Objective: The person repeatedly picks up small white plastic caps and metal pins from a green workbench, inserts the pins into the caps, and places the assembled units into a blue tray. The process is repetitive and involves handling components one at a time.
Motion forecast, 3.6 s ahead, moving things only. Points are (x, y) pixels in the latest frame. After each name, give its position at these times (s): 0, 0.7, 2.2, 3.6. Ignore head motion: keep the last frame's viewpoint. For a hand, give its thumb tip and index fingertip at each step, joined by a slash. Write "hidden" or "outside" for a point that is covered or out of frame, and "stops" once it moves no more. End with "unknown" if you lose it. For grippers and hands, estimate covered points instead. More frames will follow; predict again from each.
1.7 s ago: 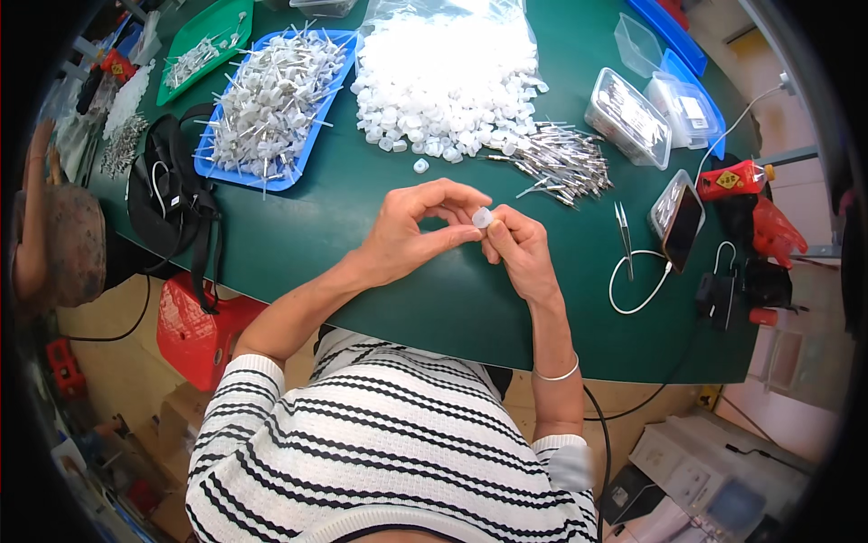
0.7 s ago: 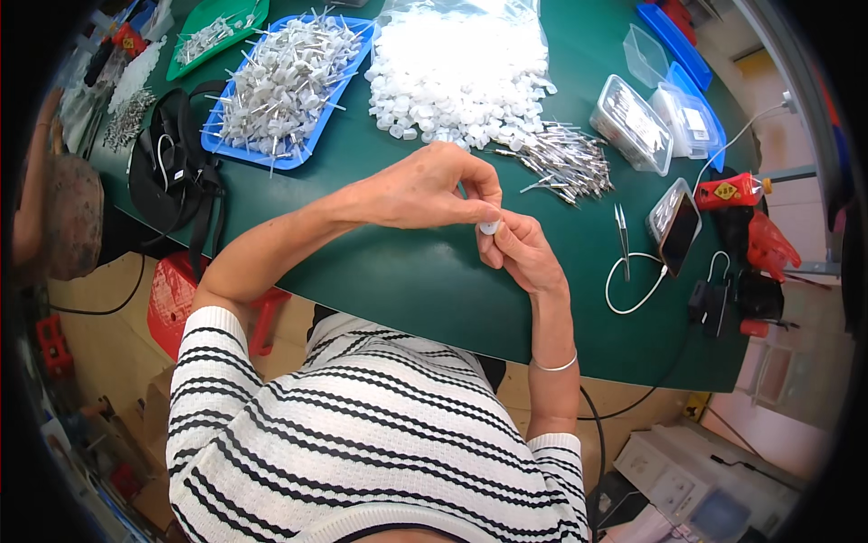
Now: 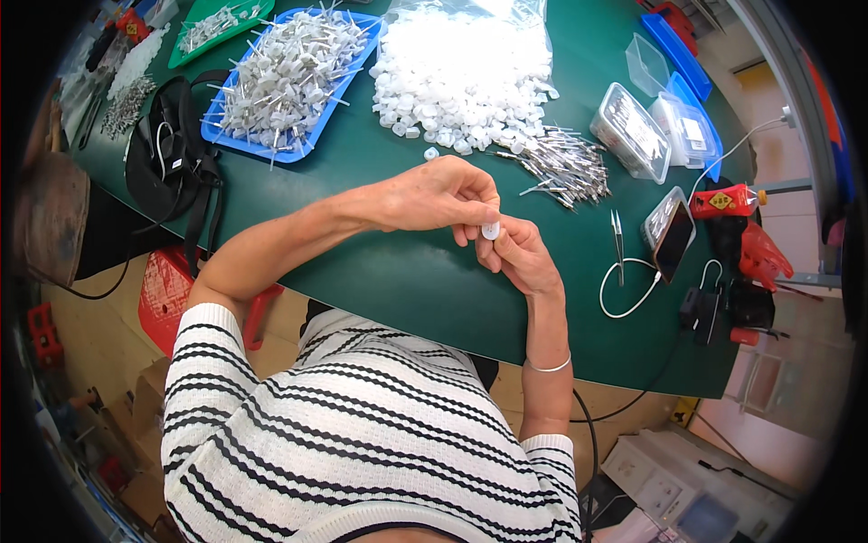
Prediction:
white plastic cap with metal pin: (490, 231) (477, 208) hidden hidden
white plastic cap: (431, 153) (431, 153) (431, 153) (478, 194)
thin metal pin: hidden hidden (520, 163) (526, 193)
left hand: (497, 217)/(483, 227) (471, 213)/(472, 201) (329, 97)/(331, 75) (471, 183)/(482, 181)
right hand: (501, 227)/(478, 249) (483, 215)/(474, 234) (520, 163)/(524, 154) (515, 196)/(517, 183)

